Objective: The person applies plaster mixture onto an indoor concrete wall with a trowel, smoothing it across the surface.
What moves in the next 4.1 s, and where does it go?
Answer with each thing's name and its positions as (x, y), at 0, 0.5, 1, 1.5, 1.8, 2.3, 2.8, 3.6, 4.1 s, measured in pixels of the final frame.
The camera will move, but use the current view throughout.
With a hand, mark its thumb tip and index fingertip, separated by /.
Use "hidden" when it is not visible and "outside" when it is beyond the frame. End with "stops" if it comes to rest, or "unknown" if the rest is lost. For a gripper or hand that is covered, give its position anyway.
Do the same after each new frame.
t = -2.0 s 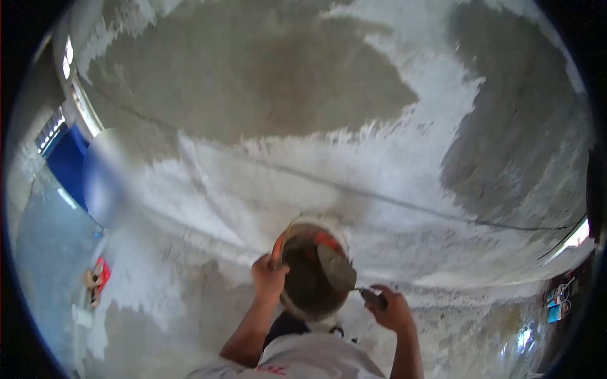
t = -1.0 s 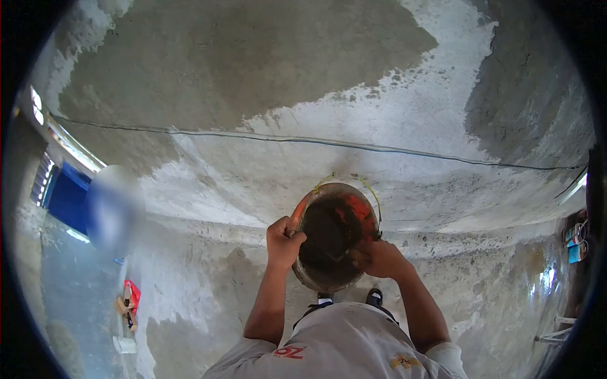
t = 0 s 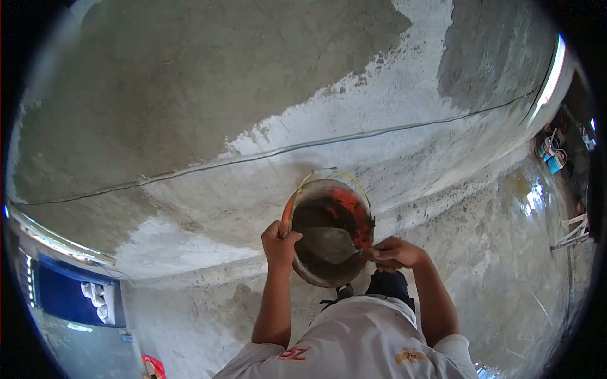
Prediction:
orange plaster bucket: (328, 233) (326, 217) (312, 219) (292, 233) (272, 247) (267, 252) (281, 251) (344, 228) (367, 220)
pointed metal trowel with wooden handle: (337, 246) (355, 214) (346, 177) outside (252, 27) (207, 35) (237, 43) (365, 229) (365, 214)
left hand: (298, 234)/(285, 238) (295, 222)/(283, 231) (280, 230)/(266, 242) (255, 242)/(243, 246) (241, 250)/(227, 256) (237, 260)/(225, 268) (249, 263)/(239, 271) (314, 240)/(302, 249) (336, 230)/(321, 237)
right hand: (372, 257)/(370, 264) (397, 243)/(390, 227) (397, 198)/(389, 174) outside/(265, 4) (305, 58)/(292, 74) (259, 53)/(258, 68) (285, 70)/(295, 89) (403, 217)/(398, 209) (396, 203)/(389, 198)

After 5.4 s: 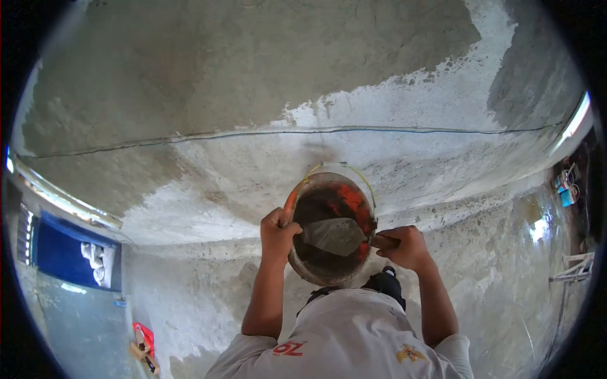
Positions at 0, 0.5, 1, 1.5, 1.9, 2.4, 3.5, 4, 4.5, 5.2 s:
orange plaster bucket: (328, 228) (347, 219) (413, 206) (432, 193) (417, 200) (401, 204) (390, 207) (387, 210) (381, 209) (389, 207)
pointed metal trowel with wooden handle: (341, 237) (381, 218) (435, 200) (488, 95) outside outside outside outside hidden hidden
left hand: (297, 227)/(284, 228) (313, 218)/(301, 221) (379, 213)/(374, 220) (400, 200)/(395, 204) (383, 204)/(377, 206) (366, 207)/(362, 212) (356, 214)/(347, 222) (357, 220)/(347, 226) (350, 218)/(341, 225) (358, 216)/(347, 221)
right hand: (379, 254)/(381, 236) (410, 245)/(414, 230) (464, 221)/(462, 209) (515, 141)/(518, 121) (507, 44)/(502, 31) (527, 29)/(514, 22) (502, 24)/(489, 23) (479, 21)/(467, 16) unknown

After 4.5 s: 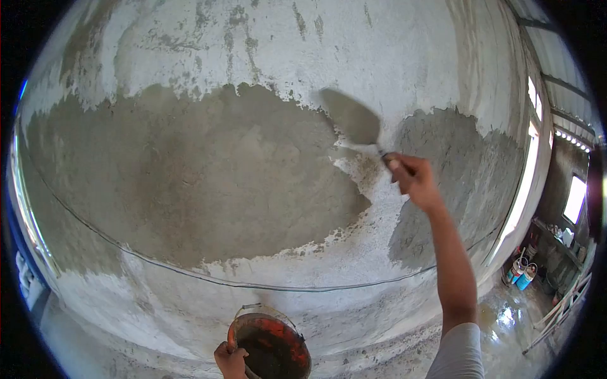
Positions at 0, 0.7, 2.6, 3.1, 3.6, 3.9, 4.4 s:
orange plaster bucket: (270, 349) (274, 348) hidden hidden (342, 357) (345, 358) (319, 366)
pointed metal trowel with wooden handle: (358, 124) (372, 131) hidden hidden hidden (362, 351) (325, 359)

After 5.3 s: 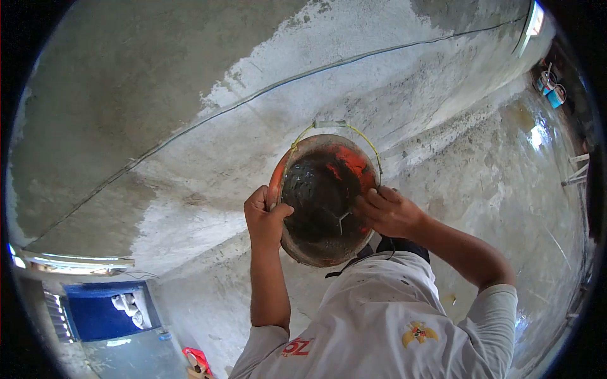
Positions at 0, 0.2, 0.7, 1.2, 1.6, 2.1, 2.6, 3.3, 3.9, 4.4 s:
orange plaster bucket: (324, 201) (326, 200) (328, 194) (349, 169) (364, 131) (386, 96) (382, 106) (358, 123) (354, 133) (354, 136)
pointed metal trowel with wooden handle: (325, 208) (320, 214) (345, 197) (379, 170) (398, 121) outside outside outside outside outside
left hand: (289, 207)/(273, 209) (292, 200)/(278, 201) (289, 198)/(277, 199) (307, 172)/(295, 174) (326, 143)/(316, 149) (352, 120)/(341, 122) (324, 110)/(336, 126) (321, 143)/(313, 145) (318, 152)/(309, 154) (317, 152)/(312, 159)
right hand: (371, 218)/(360, 207) (365, 226)/(353, 216) (398, 215)/(392, 202) (431, 189)/(428, 178) (447, 137)/(443, 123) (453, 15)/outside outside outside outside outside

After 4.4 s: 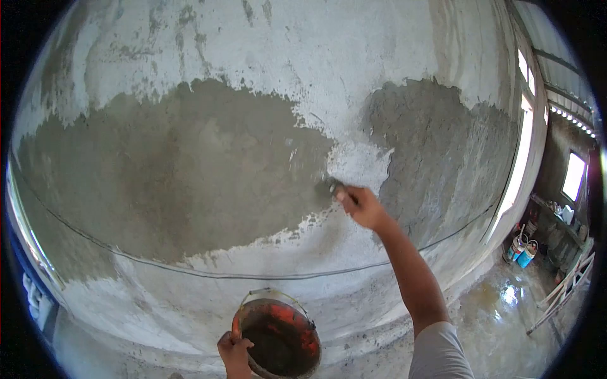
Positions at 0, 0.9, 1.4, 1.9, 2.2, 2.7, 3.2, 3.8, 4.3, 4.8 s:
orange plaster bucket: (277, 339) (272, 338) (280, 337) (279, 339) (269, 342) (266, 347) (258, 354) (278, 355) (330, 348) (319, 346)
pointed metal trowel with wooden handle: (309, 171) (363, 196) (313, 193) (340, 175) (359, 191) (314, 216) (309, 321) (298, 351) (347, 359) (376, 369)
left hand: (245, 340)/(240, 343) (242, 341)/(238, 346) (247, 341)/(241, 345) (249, 342)/(238, 344) (239, 346)/(230, 348) (230, 347)/(233, 350) (233, 354)/(223, 354) (251, 355)/(240, 356) (302, 352)/(293, 355) (289, 356)/(280, 352)
right hand: (341, 197)/(347, 206) (385, 226)/(385, 236) (340, 219)/(347, 224) (369, 204)/(373, 212) (380, 220)/(380, 231) (341, 242)/(349, 249) (327, 354)/(329, 351) (332, 376)/(334, 367) (369, 375)/(374, 366) outside

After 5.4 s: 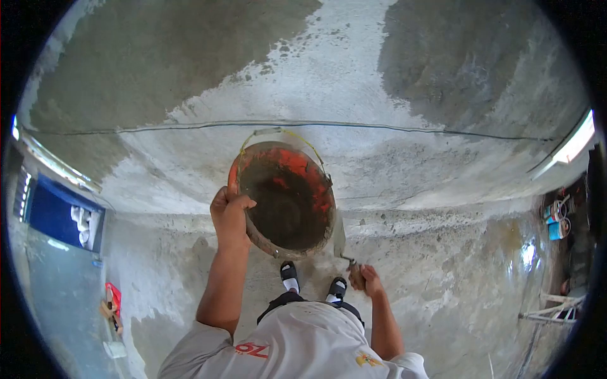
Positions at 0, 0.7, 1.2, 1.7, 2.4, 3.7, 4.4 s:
orange plaster bucket: (282, 199) (286, 197) (254, 194) (238, 191) (222, 192) (197, 202) (202, 205)
pointed metal trowel with wooden handle: (340, 240) (350, 191) (303, 224) (251, 185) (232, 206) (195, 211) (195, 215)
left hand: (247, 199)/(237, 200) (259, 196)/(246, 203) (249, 195)/(240, 200) (220, 194)/(210, 199) (206, 193)/(195, 194) (179, 202)/(168, 201) (181, 202)/(170, 200)
right hand: (360, 266)/(349, 273) (389, 226)/(388, 209) (328, 242)/(334, 240) (279, 210)/(277, 199) (258, 217)/(252, 200) (214, 231)/(217, 226) (213, 232)/(215, 227)

